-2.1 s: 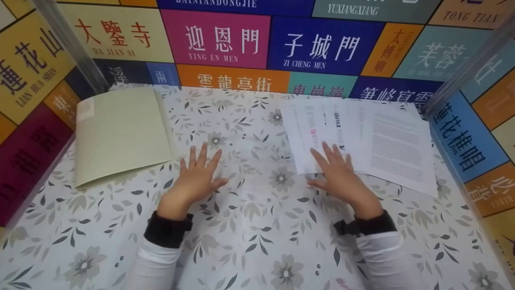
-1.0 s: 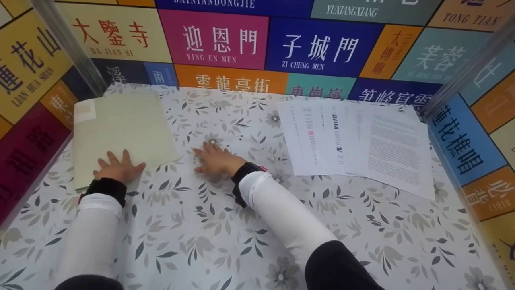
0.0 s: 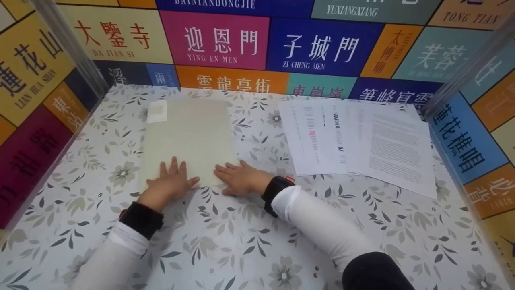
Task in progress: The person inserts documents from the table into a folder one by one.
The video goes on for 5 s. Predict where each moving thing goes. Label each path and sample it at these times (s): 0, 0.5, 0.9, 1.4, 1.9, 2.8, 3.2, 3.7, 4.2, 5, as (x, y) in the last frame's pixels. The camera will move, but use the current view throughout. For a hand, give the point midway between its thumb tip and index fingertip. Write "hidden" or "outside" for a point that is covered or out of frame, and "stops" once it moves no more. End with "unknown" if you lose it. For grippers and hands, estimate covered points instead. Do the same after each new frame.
pale beige clip folder: (189, 143) (214, 160) (229, 179) (242, 189) (244, 185) (241, 180) (255, 180) (278, 193) (291, 213) (296, 213)
left hand: (196, 167) (188, 169) (198, 172) (203, 173) (208, 176) (208, 168) (220, 168) (242, 180) (250, 195) (271, 226)
right hand: (223, 178) (252, 203) (270, 225) (283, 234) (284, 236) (308, 193) (320, 178) (326, 189) (338, 204) (344, 205)

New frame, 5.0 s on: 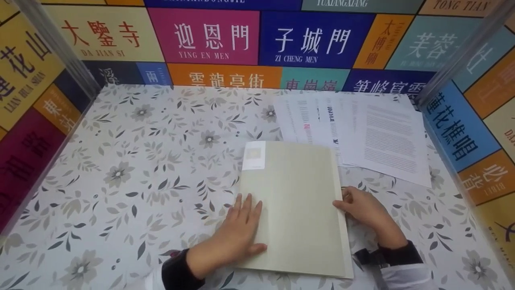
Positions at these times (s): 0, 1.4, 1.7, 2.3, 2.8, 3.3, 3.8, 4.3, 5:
pale beige clip folder: (292, 206) (297, 200) (291, 197) (285, 198) (262, 200) (247, 199) stops
left hand: (268, 221) (277, 240) (271, 235) (246, 227) (219, 223) (150, 205) (164, 208) (191, 215) (212, 211)
right hand: (340, 197) (338, 202) (333, 207) (338, 209) stops

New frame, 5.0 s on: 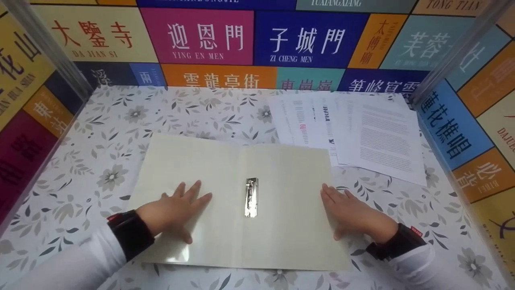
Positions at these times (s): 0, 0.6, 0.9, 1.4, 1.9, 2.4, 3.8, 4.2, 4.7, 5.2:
left hand: (208, 214) (242, 186) (244, 192) (248, 191) (249, 192) (249, 193) (251, 198) stops
right hand: (333, 210) (333, 210) (332, 210) (334, 210) (315, 215) (277, 202) (260, 199) (260, 200) (260, 202) (259, 205)

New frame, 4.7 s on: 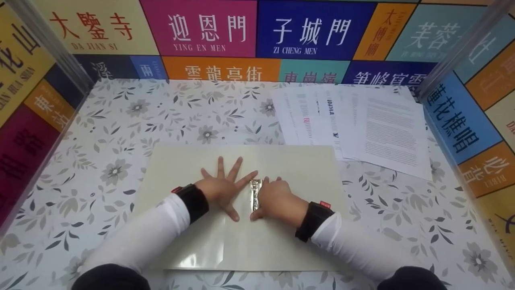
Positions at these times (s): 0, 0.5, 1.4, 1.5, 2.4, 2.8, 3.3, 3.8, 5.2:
right hand: (264, 196) (263, 199) (253, 193) (250, 193) (254, 169) (257, 164) (258, 164) (262, 162) (333, 131)

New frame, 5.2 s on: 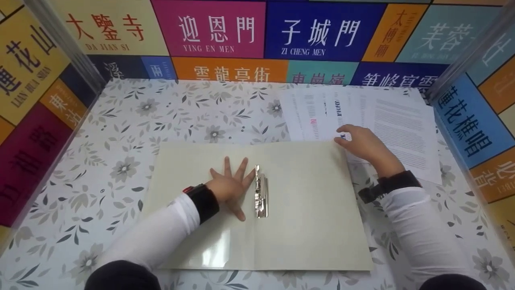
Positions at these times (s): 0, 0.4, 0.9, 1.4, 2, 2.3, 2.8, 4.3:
right hand: (340, 132) (380, 129) (424, 145) (427, 154) (427, 156) stops

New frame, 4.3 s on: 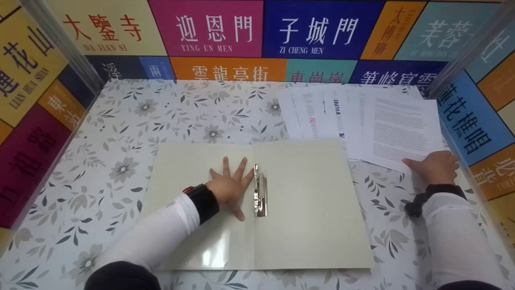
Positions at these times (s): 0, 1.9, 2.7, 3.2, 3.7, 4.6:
white sheet with printed paragraphs: (403, 133) hidden (403, 110) (378, 125) (342, 155) (312, 188)

